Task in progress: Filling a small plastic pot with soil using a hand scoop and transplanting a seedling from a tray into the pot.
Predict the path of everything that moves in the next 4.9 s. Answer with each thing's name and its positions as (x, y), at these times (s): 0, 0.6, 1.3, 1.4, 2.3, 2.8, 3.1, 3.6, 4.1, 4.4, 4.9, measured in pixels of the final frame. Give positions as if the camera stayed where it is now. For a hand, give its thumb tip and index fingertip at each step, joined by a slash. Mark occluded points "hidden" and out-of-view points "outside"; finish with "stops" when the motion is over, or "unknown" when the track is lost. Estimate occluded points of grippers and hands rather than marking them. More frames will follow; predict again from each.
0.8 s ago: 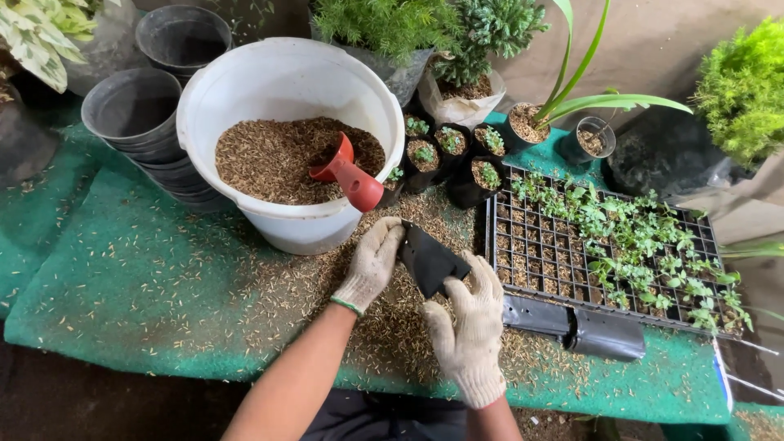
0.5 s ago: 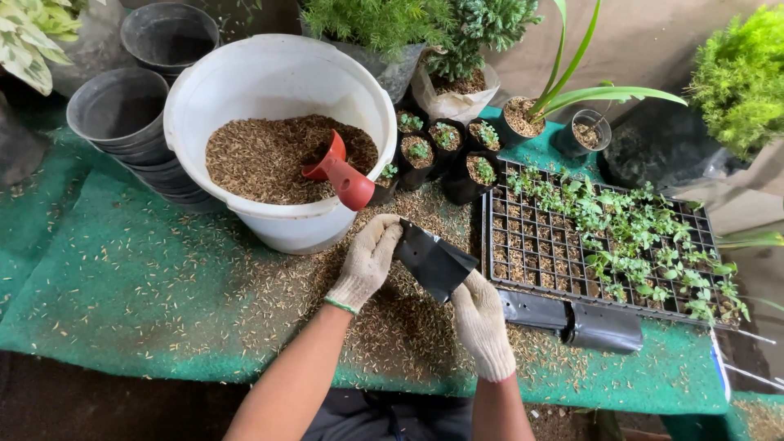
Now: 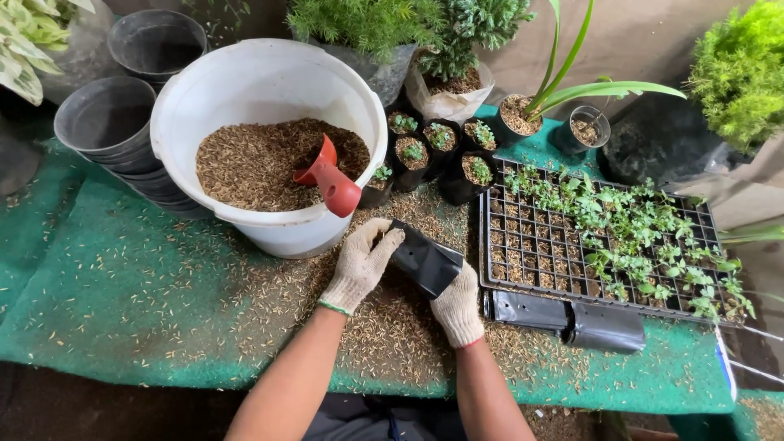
left hand: (400, 225)/(405, 227) (393, 226)/(396, 229) (397, 230)/(406, 224) (397, 231)/(407, 224) (394, 227)/(407, 214) (396, 236)/(409, 238) (398, 237)/(406, 240) (399, 235)/(399, 244) stops
right hand: (426, 263)/(428, 258) (400, 275)/(420, 231) (411, 258)/(427, 239) (417, 258)/(429, 242) (425, 261)/(438, 248) (427, 252)/(438, 246) (409, 266)/(443, 228) (420, 259)/(444, 231) (425, 261)/(427, 258) (421, 262)/(429, 257) (425, 258)/(432, 269)

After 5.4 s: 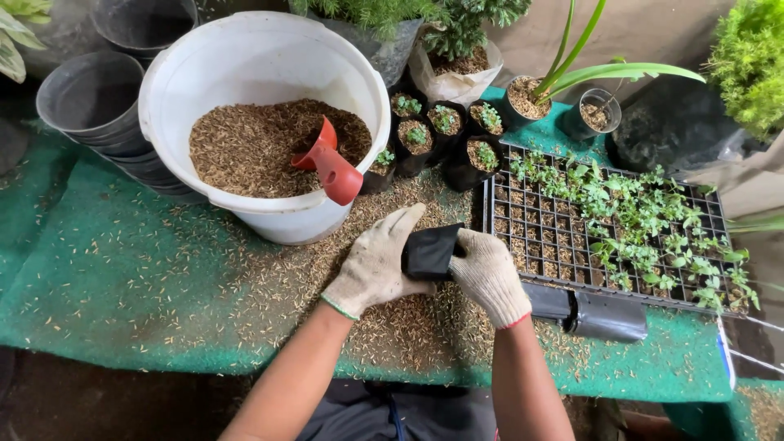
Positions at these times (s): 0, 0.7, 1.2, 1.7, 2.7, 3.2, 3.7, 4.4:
black plastic nursery bag pot: (431, 251) (406, 235) (402, 235) (404, 241) (405, 226) (397, 235) (395, 230) (392, 217)
left hand: (438, 291)/(421, 206) (428, 262)/(415, 202) (430, 264)/(419, 216) (412, 254)/(406, 208) (410, 234)/(389, 196) (430, 241)/(406, 197) (416, 241)/(389, 190) (416, 252)/(405, 214)
right hand: (431, 250)/(444, 255) (419, 234)/(411, 231) (416, 237)/(403, 226) (410, 236)/(409, 228) (439, 220)/(420, 217) (401, 260)/(391, 241) (402, 251)/(401, 248) (422, 185)/(429, 130)

